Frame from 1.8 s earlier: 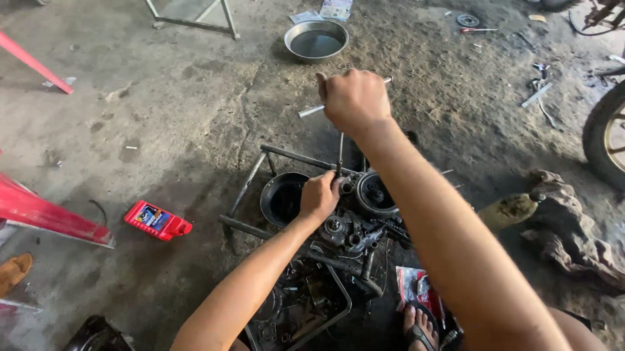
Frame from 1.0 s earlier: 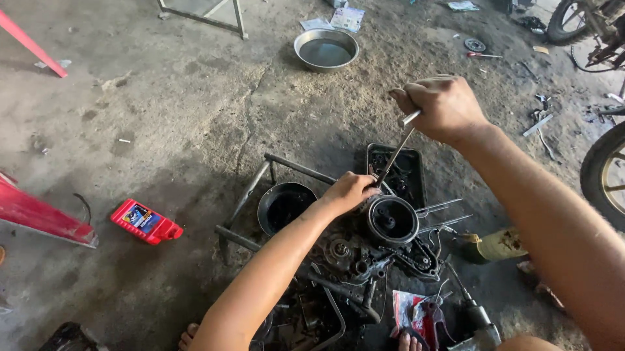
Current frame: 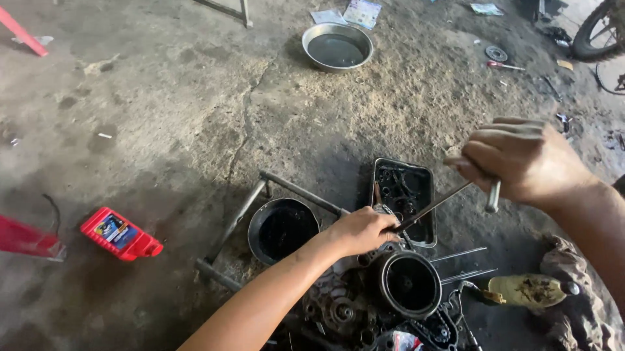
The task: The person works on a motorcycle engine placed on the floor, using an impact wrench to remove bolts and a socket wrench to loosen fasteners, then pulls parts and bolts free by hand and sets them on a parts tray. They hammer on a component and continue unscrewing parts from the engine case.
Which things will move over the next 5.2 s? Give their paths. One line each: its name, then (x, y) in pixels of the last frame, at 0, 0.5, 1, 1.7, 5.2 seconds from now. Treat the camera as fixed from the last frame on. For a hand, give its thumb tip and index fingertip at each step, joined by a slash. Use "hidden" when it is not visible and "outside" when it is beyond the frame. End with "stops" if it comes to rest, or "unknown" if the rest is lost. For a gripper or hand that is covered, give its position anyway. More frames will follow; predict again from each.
T-handle socket wrench: (451, 193) (441, 202) (407, 195) (427, 198) hidden
left hand: (398, 239)/(396, 226) (395, 236)/(395, 225) (391, 228)/(387, 224) (401, 236)/(408, 230) outside
right hand: (457, 159)/(483, 163) (445, 195)/(463, 171) (408, 136)/(428, 154) (449, 156)/(470, 150) outside

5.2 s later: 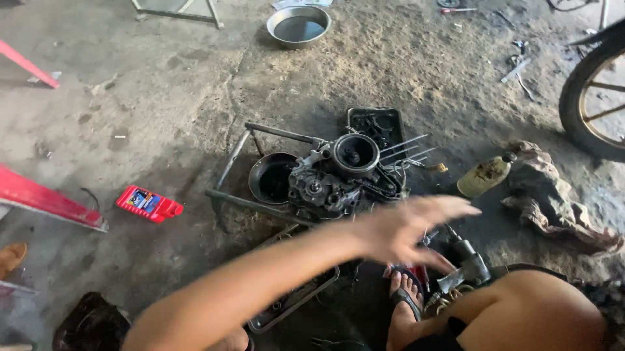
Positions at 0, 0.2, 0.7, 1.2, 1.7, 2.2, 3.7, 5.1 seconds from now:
black-and-white greasy rag: hidden (531, 265) (394, 280) (397, 279) (389, 266) (378, 237) (352, 281) (339, 280)
blocky metal engine part: hidden (291, 258) (291, 258) (291, 258) (291, 258) (291, 258) (291, 258) (272, 294)
left hand: (449, 273)/(474, 210) (518, 338)/(513, 255) (388, 250)/(395, 251) (391, 253)/(393, 261) (389, 243)/(388, 245) (399, 259)/(398, 264) (309, 205)/(310, 206) (260, 253)/(262, 244)
right hand: (549, 318)/(539, 306) (435, 207)/(437, 208) (334, 218)/(325, 201) (336, 205)/(341, 207) (357, 218)/(345, 206) (371, 196)/(358, 193) (346, 320)/(338, 311) (275, 307)/(282, 310)

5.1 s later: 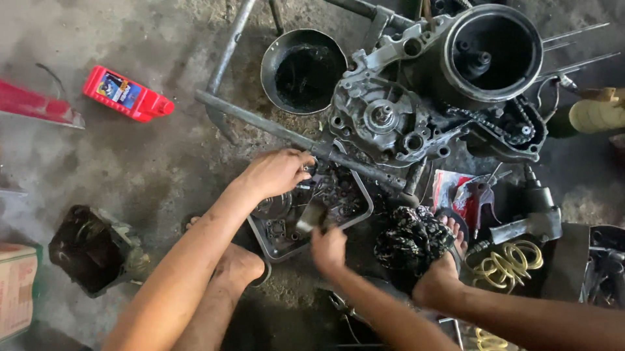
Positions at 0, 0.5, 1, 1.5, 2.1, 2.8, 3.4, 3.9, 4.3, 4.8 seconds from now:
small bolt with washer: hidden hidden hidden hidden hidden (336, 199) (349, 193) (344, 203) (340, 211) (347, 174)
blocky metal engine part: (312, 216) (276, 242) (276, 242) hidden hidden hidden hidden hidden hidden hidden
left hand: (307, 177)/(309, 164) (311, 185)/(311, 182) (309, 182)/(317, 180) (332, 214)/(338, 210) (330, 213)/(332, 211) (341, 204)/(342, 198) (353, 204)/(353, 192) (329, 216)/(335, 215) (343, 216)/(341, 212) (346, 193)/(347, 169)
right hand: (314, 226)/(321, 230) (283, 278)/(289, 278) (321, 273)/(329, 269) (325, 266)/(329, 263) (330, 253)/(332, 250) (357, 225)/(355, 223) (366, 205)/(363, 204) (375, 214)/(372, 219) (368, 213)/(360, 226) (357, 175)/(342, 173)

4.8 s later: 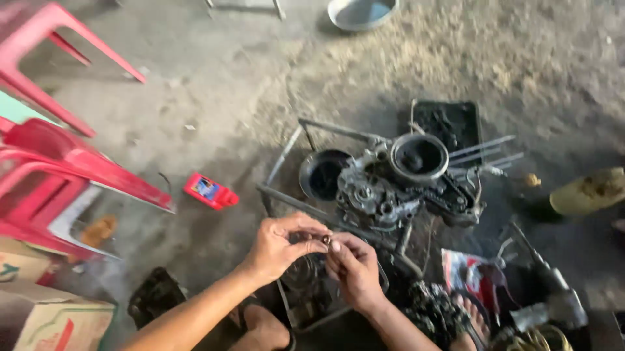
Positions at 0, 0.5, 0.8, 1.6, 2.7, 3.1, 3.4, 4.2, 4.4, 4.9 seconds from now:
small bolt with washer: (327, 240) (311, 243) (312, 247) (316, 256) (365, 172) (380, 190) (380, 201) (376, 202) (377, 199) (385, 201)
left hand: (324, 246)/(324, 233) (302, 249)/(302, 230) (308, 254)/(306, 233) (314, 267)/(319, 236) (361, 178)/(356, 168) (380, 195)/(373, 187) (374, 202)/(374, 195) (373, 202)/(371, 185) (375, 201)/(370, 177) (379, 203)/(384, 184)
right hand: (336, 243)/(328, 244) (320, 251)/(313, 246) (322, 250)/(313, 247) (326, 252)/(313, 252) (375, 171)/(373, 168) (392, 191)/(389, 183) (389, 204)/(386, 196) (384, 212)/(382, 210) (384, 206)/(385, 208) (393, 205)/(390, 210)

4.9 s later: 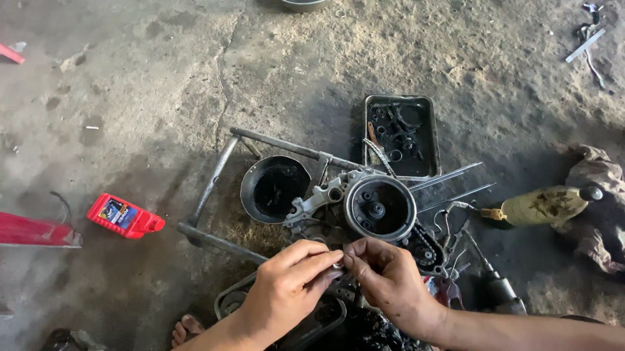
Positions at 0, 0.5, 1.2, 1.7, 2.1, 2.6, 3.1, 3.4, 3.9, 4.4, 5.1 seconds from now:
left hand: (333, 273)/(338, 252) (335, 275)/(335, 258) (337, 265)/(330, 259) (336, 273)/(330, 265) (335, 270)/(327, 262) (316, 275)/(321, 274) (333, 296)/(331, 267) (308, 287)/(332, 262) (318, 294)/(319, 276) (315, 289)/(329, 266) (320, 293)/(334, 274)
right hand: (350, 260)/(347, 262) (351, 270)/(351, 268) (347, 266)/(348, 266) (351, 274)/(344, 266) (360, 269)/(354, 260) (364, 273)/(355, 267) (366, 284)/(358, 270) (383, 289)/(366, 288) (363, 280)/(370, 271) (356, 281)/(351, 265) (358, 277)/(357, 266)

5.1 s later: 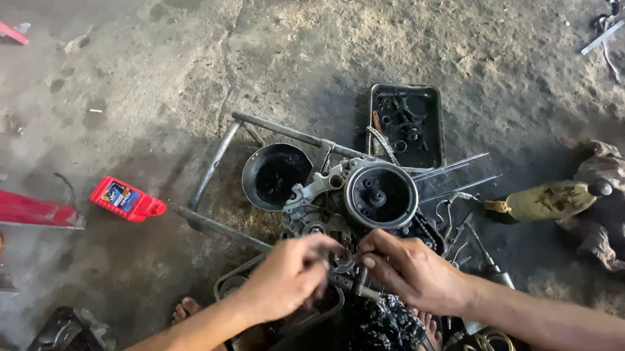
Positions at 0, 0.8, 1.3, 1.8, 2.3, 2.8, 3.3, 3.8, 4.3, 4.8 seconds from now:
left hand: (328, 276)/(341, 258) (304, 249)/(315, 248) (300, 251)/(311, 247) (307, 257)/(315, 253) (324, 269)/(327, 260) (345, 254)/(339, 261) (349, 266)/(344, 266) (342, 255)/(341, 261) (360, 277)/(345, 281) (329, 279)/(325, 273)
right hand: (367, 262)/(365, 251) (352, 285)/(361, 279) (360, 286)/(366, 280) (356, 290)/(356, 282) (383, 275)/(374, 268) (405, 259)/(397, 259) (408, 254)/(400, 257) (404, 251)/(398, 255) (401, 262)/(393, 260) (382, 339)/(379, 339)

